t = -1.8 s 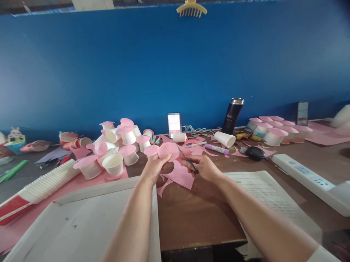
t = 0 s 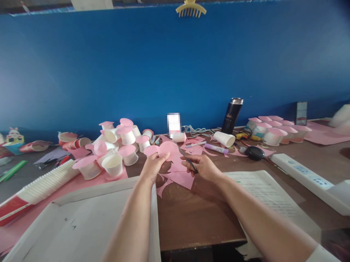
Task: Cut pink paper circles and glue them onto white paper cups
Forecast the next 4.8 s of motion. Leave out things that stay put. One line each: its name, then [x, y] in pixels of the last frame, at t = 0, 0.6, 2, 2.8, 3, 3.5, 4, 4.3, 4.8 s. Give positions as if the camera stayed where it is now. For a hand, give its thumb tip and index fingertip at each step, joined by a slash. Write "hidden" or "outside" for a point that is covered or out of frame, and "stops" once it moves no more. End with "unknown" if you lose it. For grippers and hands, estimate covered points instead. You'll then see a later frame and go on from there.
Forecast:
black-handled scissors: [188, 160] [188, 161] [192, 153] [189, 157] [187, 157] stops
paper cup with pink paper circle: [168, 151] [168, 151] [174, 154] [177, 157] [175, 157] [170, 154] stops
left hand: [169, 153]/[164, 161] [168, 152]/[164, 160] [176, 155]/[174, 152] [179, 156]/[179, 155] [178, 154]/[178, 156] [172, 152]/[171, 151] stops
right hand: [181, 163]/[180, 158] [181, 163]/[180, 158] [185, 157]/[186, 153] [182, 164]/[182, 159] [181, 164]/[181, 161] [183, 160]/[180, 160] [182, 161]/[179, 160] [182, 161]/[179, 161] [181, 162]/[180, 164]

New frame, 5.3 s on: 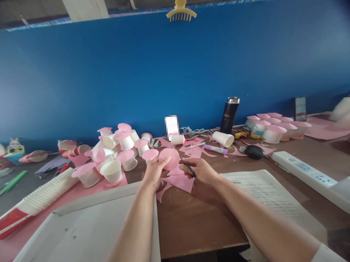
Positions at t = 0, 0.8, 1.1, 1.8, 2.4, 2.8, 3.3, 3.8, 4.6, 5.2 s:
right hand: [178, 166]/[178, 165] [180, 168]/[182, 172] [180, 167]/[181, 171] [180, 168]/[178, 169] [179, 169]/[178, 169] [179, 170]/[181, 172] [179, 170]/[181, 172] [179, 169]/[180, 172] [178, 169]/[177, 167] [178, 170]/[177, 167]

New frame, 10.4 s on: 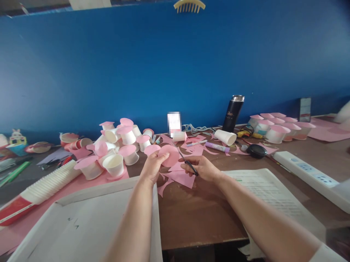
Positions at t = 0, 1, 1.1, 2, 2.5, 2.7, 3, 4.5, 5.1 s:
right hand: [181, 165]/[178, 161] [180, 165]/[178, 163] [180, 165]/[178, 163] [182, 164]/[177, 159] [181, 167]/[178, 163] [180, 166]/[180, 168] [180, 166]/[183, 170] [180, 168]/[178, 164] [180, 166]/[178, 162]

